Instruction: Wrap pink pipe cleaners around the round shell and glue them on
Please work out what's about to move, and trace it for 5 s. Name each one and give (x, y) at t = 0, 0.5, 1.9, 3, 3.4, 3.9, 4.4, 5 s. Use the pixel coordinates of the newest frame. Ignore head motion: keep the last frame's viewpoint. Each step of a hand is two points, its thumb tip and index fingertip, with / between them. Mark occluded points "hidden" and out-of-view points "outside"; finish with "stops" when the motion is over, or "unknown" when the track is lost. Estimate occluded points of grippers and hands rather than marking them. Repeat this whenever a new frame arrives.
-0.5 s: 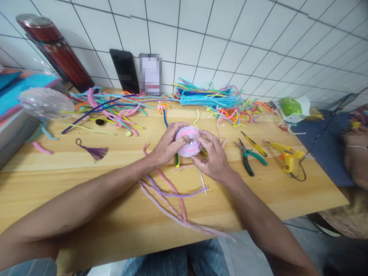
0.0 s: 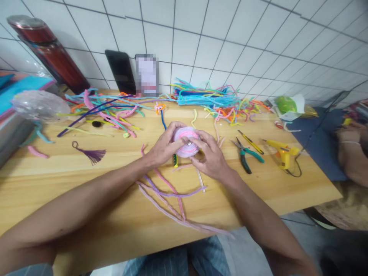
round shell wrapped in pink pipe cleaners: (186, 142) (186, 142) (186, 141) (190, 139) (164, 142) (131, 130) (127, 131) (141, 145)
long pale pink pipe cleaner: (182, 222) (182, 222) (182, 222) (182, 222) (182, 222) (182, 222) (182, 222) (175, 180)
purple pipe cleaner: (173, 195) (173, 195) (173, 195) (173, 195) (173, 195) (173, 195) (173, 195) (169, 167)
salmon pink pipe cleaner: (168, 184) (168, 184) (168, 184) (168, 184) (168, 184) (168, 184) (168, 184) (161, 164)
left hand: (187, 139)/(185, 130) (187, 140)/(182, 129) (188, 141)/(188, 129) (197, 137)/(191, 122) (168, 138)/(164, 125) (124, 121)/(123, 113) (118, 124)/(116, 116) (132, 142)/(134, 125)
right hand: (191, 154)/(189, 138) (192, 153)/(187, 139) (191, 157)/(190, 138) (190, 153)/(192, 134) (187, 161)/(196, 132) (193, 150)/(189, 141) (180, 201)/(184, 188) (180, 180)/(177, 178)

